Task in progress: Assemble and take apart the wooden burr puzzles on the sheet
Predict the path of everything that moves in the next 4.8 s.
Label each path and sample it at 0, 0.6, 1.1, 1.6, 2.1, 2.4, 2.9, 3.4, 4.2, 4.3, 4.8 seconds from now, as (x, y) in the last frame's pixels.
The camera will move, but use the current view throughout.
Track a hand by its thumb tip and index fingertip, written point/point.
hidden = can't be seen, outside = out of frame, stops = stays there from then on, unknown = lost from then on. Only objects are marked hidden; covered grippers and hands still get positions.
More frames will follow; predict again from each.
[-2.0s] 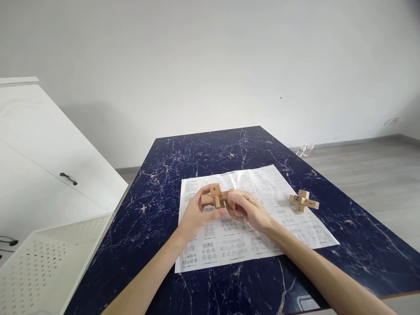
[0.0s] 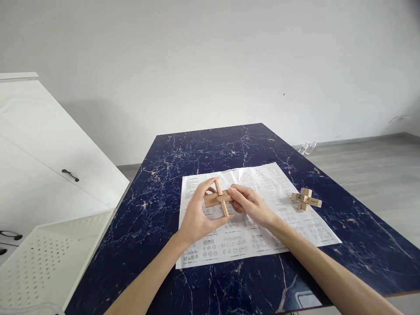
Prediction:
slotted wooden burr puzzle: (220, 198) (220, 196) (220, 202) (221, 204) (223, 200) (223, 199) (218, 200) (220, 201) (210, 191) stops
left hand: (232, 216)/(218, 180) (230, 214)/(218, 192) (236, 226)/(221, 182) (221, 206)/(222, 188) (214, 197)/(220, 182) (217, 197)/(221, 185) (231, 210)/(227, 196) (232, 208)/(226, 199) (224, 199)/(214, 190) stops
right hand: (230, 189)/(235, 203) (230, 188)/(230, 202) (227, 192)/(232, 206) (227, 192)/(232, 207) (229, 190)/(234, 204) (229, 189)/(234, 205) (228, 189)/(233, 205) (233, 188)/(236, 204) (233, 180)/(236, 196) (230, 182)/(233, 198) (230, 189)/(232, 192)

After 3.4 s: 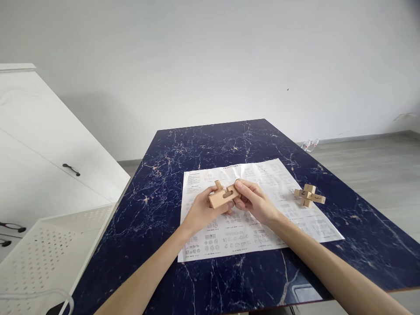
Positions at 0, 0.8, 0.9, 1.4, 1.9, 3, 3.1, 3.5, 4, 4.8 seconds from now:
slotted wooden burr puzzle: (222, 196) (213, 186) stops
notched wooden puzzle slat: hidden (227, 182) (226, 185) (230, 189) (231, 191) hidden hidden hidden hidden hidden
left hand: (234, 203)/(228, 194) (227, 194)/(216, 185) (226, 193)/(215, 185) (227, 194)/(215, 185) (227, 194)/(216, 184) (220, 187)/(219, 201) (218, 186)/(216, 200) (214, 182)/(215, 196) (215, 188)/(217, 183) (213, 186)/(214, 187)
right hand: (236, 183)/(238, 199) (236, 175)/(238, 191) (232, 177)/(235, 194) (232, 184)/(233, 187) (229, 186)/(229, 190) (221, 197)/(220, 201) stops

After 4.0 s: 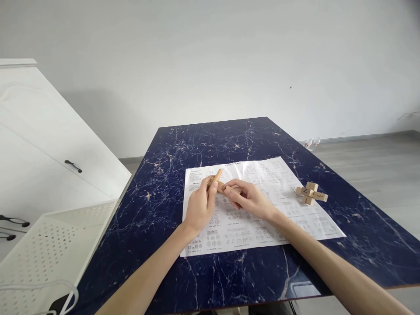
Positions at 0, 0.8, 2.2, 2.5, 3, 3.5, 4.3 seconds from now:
left hand: (217, 184)/(219, 179) (215, 183)/(216, 184) (215, 180)/(215, 183) (214, 180)/(218, 189) (213, 181)/(216, 188) (210, 179)/(215, 183) (207, 178)/(211, 180)
right hand: (225, 190)/(223, 194) (224, 192)/(222, 195) (223, 196)/(223, 198) (222, 196)/(221, 198) (221, 196)/(218, 197) (220, 194)/(215, 195) (218, 195)/(213, 193)

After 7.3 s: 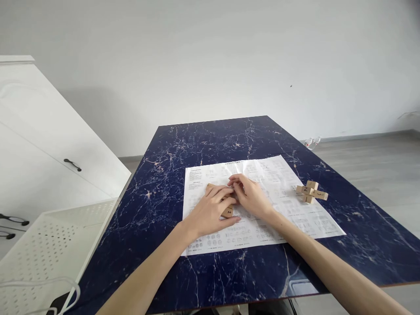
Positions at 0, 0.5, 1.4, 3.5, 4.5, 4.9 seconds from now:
slotted wooden burr puzzle: (227, 212) (201, 189) (185, 189) stops
notched wooden puzzle slat: (211, 187) (201, 184) (185, 182) stops
notched wooden puzzle slat: (213, 188) (188, 179) (184, 176) stops
chunky wooden cross puzzle with printed logo: (312, 192) (312, 192) (312, 192) (289, 183) (216, 187) (217, 187)
left hand: (241, 220)/(238, 206) (211, 190)/(209, 183) (236, 213)/(225, 219) (233, 212)/(223, 219) (210, 176)/(225, 187) (217, 178)/(221, 188)
right hand: (236, 183)/(230, 181) (234, 186)/(229, 185) (234, 187)/(229, 187) (285, 186)/(283, 177) (230, 189)/(228, 176) (224, 193)/(230, 201)

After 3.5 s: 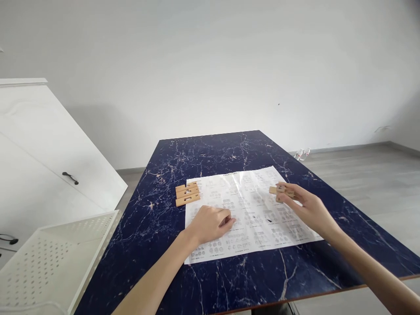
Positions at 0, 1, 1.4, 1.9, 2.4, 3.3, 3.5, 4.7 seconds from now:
chunky wooden cross puzzle with printed logo: (283, 192) (218, 196) (219, 196) (223, 200) (223, 199) (230, 207) (229, 205) (230, 203)
left hand: (234, 219)/(225, 227) (213, 186)/(226, 196) (219, 187)/(222, 197) (236, 210)/(227, 192) (235, 204)/(222, 187) (242, 226)/(240, 200) (242, 221)/(237, 198) (240, 211)/(229, 189)
right hand: (280, 194)/(277, 186) (231, 197)/(229, 185) (226, 201)/(231, 209) (229, 206)/(231, 211) (234, 205)/(234, 208) (230, 219)/(232, 223) (227, 216)/(232, 220) (233, 206)/(226, 207)

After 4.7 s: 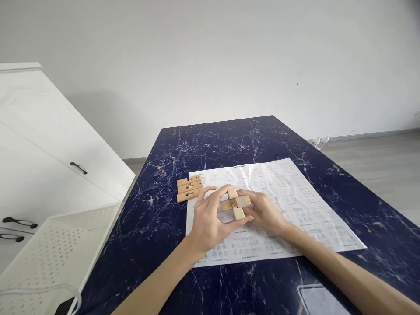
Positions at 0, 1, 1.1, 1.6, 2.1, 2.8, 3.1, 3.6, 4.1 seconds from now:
chunky wooden cross puzzle with printed logo: (236, 203) (234, 203) (229, 199) (231, 206) (234, 193) (233, 201) (233, 200) (234, 199) (232, 197)
left hand: (248, 214)/(235, 188) (247, 217)/(234, 189) (243, 208)/(232, 192) (220, 186)/(242, 222) (233, 202)/(222, 186) (244, 215)/(234, 189) (245, 215)/(234, 191) (246, 215)/(236, 188) (245, 211)/(235, 187)
right hand: (240, 206)/(231, 206) (236, 208)/(233, 209) (235, 207)/(230, 195) (235, 219)/(225, 207) (238, 191)/(233, 203) (240, 202)/(230, 194) (239, 199)/(234, 196) (243, 195)/(235, 187) (239, 195)/(234, 197)

